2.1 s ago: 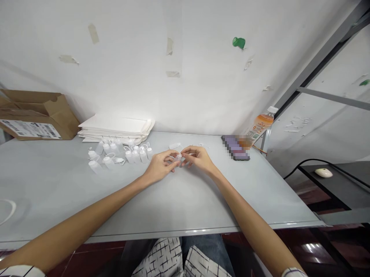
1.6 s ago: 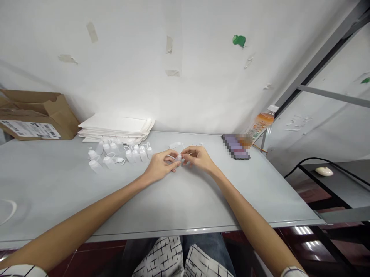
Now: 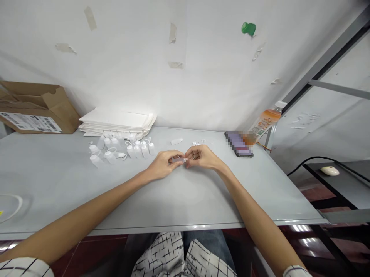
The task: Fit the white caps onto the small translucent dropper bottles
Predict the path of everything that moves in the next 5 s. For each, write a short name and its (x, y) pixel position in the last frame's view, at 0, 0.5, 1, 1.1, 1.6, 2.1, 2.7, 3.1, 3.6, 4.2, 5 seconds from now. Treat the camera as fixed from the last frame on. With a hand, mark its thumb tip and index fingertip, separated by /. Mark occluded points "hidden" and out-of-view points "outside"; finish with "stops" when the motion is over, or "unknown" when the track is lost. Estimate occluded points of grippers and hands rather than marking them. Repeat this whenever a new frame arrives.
left hand: (183, 161)/(185, 159) (185, 163)/(186, 161) (186, 158)/(186, 157) (187, 160)/(186, 157) (186, 159)/(187, 158) (183, 156)/(185, 157) (183, 157)/(185, 160) (184, 158)/(185, 161) (184, 157)/(187, 158) (182, 160)/(183, 147) (181, 151)/(183, 158)
right hand: (186, 162)/(185, 161) (184, 166)/(186, 162) (183, 158)/(184, 159) (183, 157)/(184, 159) (193, 152)/(187, 160) (185, 159)/(186, 163) (184, 160)/(185, 164) (182, 158)/(186, 162) (182, 156)/(184, 160) (181, 157)/(184, 158) (183, 152)/(183, 151)

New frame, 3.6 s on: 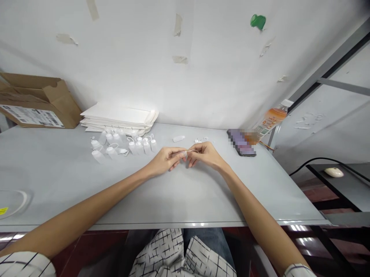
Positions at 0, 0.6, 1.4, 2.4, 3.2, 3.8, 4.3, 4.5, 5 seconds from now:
left hand: (186, 154)/(189, 156) (184, 158)/(186, 144) (184, 149)/(186, 156) (184, 146)/(183, 155) (186, 154)/(188, 154) (185, 147)/(187, 150) (185, 152)/(187, 147) (184, 153)/(187, 147) (183, 153)/(189, 151)
right hand: (185, 154)/(186, 158) (184, 155)/(186, 156) (186, 150)/(185, 149) (185, 151)/(186, 149) (184, 152)/(188, 152) (186, 149)/(187, 148) stops

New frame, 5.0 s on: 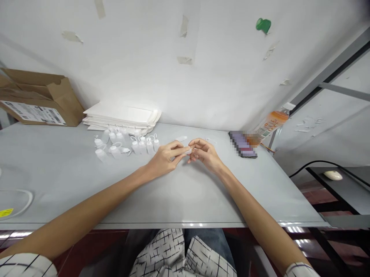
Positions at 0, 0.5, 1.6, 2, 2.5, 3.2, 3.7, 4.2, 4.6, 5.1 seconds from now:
small translucent dropper bottle: (185, 152) (184, 147) (183, 152) (184, 151) (184, 147) (185, 149) (182, 154) (181, 156) stops
white bottle cap: hidden hidden hidden hidden hidden (202, 144) (199, 145) (194, 147) (181, 161) (186, 157)
left hand: (186, 153)/(192, 151) (186, 145)/(188, 145) (185, 152)/(190, 150) (186, 153)/(190, 150) (187, 149)/(188, 142) (188, 149)/(190, 143) (188, 151)/(189, 148) (186, 149)/(182, 149) (181, 147)/(177, 145) (182, 146)/(181, 150)
right hand: (192, 152)/(191, 146) (189, 148)/(188, 145) (189, 151)/(190, 151) (190, 148)/(192, 151) (192, 146)/(189, 145) (207, 143)/(205, 139) (200, 144)/(199, 146) (195, 146)/(192, 148) (180, 168)/(179, 161) (187, 161)/(190, 160)

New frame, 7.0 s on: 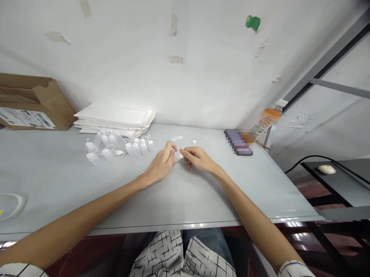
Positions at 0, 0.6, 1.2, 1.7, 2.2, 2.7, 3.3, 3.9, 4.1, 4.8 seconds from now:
left hand: (176, 151)/(176, 153) (177, 151)/(177, 153) (177, 152)/(178, 154) (176, 151)/(177, 153) (176, 152)/(177, 153) (175, 151)/(176, 152) (174, 150)/(175, 152) (178, 158)/(177, 159) (180, 154)/(177, 158) (180, 151)/(176, 160)
right hand: (178, 151)/(188, 162) (178, 153)/(185, 162) (180, 153)/(187, 163) (178, 160)/(182, 164) (178, 160)/(184, 165) (176, 154)/(186, 164) (176, 154)/(183, 162) (175, 155)/(186, 164) (175, 154)/(187, 167) (177, 153)/(182, 166)

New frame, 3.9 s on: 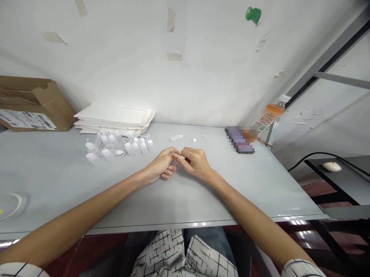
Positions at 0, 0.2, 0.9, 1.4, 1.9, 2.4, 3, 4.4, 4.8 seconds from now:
small translucent dropper bottle: (174, 160) (174, 160) (175, 161) (174, 160) (175, 161) (177, 158) (178, 155) (174, 148) (174, 149)
left hand: (178, 157)/(177, 158) (180, 153)/(176, 157) (180, 150)/(176, 159) (179, 150)/(175, 158) (178, 149)/(175, 158) (179, 152)/(178, 156) (179, 152)/(179, 153) (180, 147)/(175, 155) (181, 148)/(176, 156)
right hand: (174, 154)/(186, 163) (175, 153)/(187, 166) (177, 152)/(182, 165) (177, 151)/(186, 165) (178, 150)/(185, 164) (180, 150)/(184, 165) (182, 151)/(185, 166) (190, 143)/(190, 144) (189, 143)/(187, 141)

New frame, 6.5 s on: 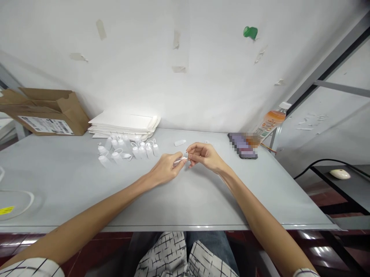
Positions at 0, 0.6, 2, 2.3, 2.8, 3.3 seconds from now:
small translucent dropper bottle: (180, 159) (178, 155) (177, 158) (178, 158) (177, 157) (174, 153)
white bottle cap: (185, 158) (183, 153) (182, 153) (183, 153) (182, 152) (179, 149)
left hand: (184, 160)/(178, 166) (184, 153)/(181, 159) (184, 149)/(179, 160) (184, 149)/(179, 161) (182, 149)/(179, 159) (179, 141)/(177, 154)
right hand: (186, 157)/(187, 154) (189, 149)/(186, 152) (184, 149)/(187, 152) (185, 148)/(187, 152) (186, 147)/(186, 152) (183, 146)/(182, 148)

